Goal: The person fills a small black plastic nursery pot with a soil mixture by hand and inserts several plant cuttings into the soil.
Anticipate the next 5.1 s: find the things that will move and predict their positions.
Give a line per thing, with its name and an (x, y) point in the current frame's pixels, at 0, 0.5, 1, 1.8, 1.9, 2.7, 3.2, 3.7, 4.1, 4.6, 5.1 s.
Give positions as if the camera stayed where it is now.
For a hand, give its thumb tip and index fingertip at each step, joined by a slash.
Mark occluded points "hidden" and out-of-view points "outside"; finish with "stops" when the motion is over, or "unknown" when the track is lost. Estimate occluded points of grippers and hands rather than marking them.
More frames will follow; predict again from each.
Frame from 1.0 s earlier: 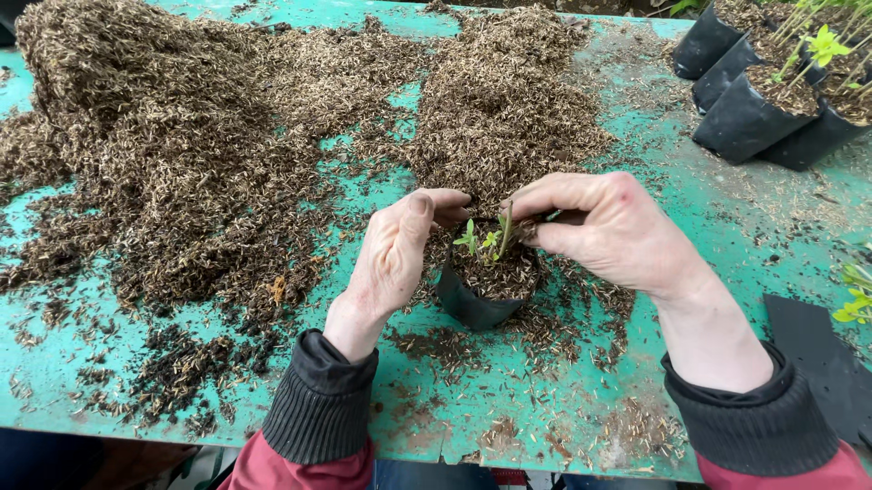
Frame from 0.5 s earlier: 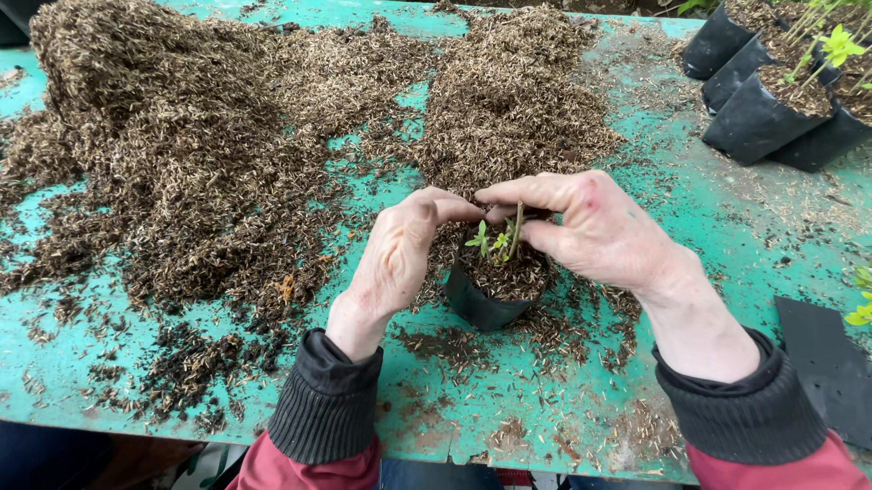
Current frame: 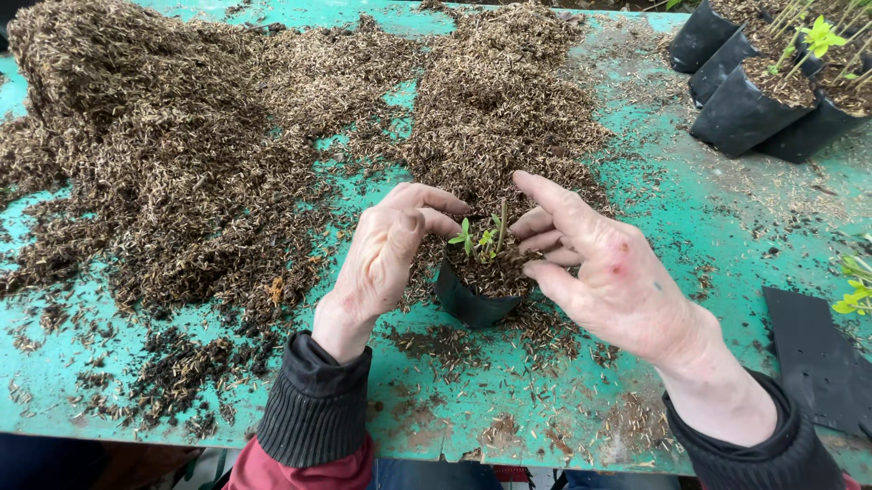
black nursery pot with soil and cuttings: (484, 276) (484, 276) (484, 276) (484, 276) (484, 276) (484, 276) (488, 275) (486, 272) (484, 273) (497, 258) (722, 228)
left hand: (413, 217)/(463, 238) (418, 238)/(466, 261) (415, 246)/(466, 263) (431, 251)/(490, 231) (432, 251)/(490, 232) (418, 230)/(477, 226) (395, 189)/(451, 204) (403, 181)/(442, 216) (416, 187)/(435, 228) (389, 182)/(438, 221) (425, 229)/(469, 232)
right hand: (530, 271)/(517, 181) (530, 268)/(514, 206) (544, 275)/(508, 277) (565, 241)/(503, 231) (563, 250)/(499, 242) (565, 267)/(517, 282) (523, 310)/(507, 202) (493, 331)/(486, 206) (486, 333)/(490, 204) (507, 317)/(516, 199) (691, 288)/(761, 156)

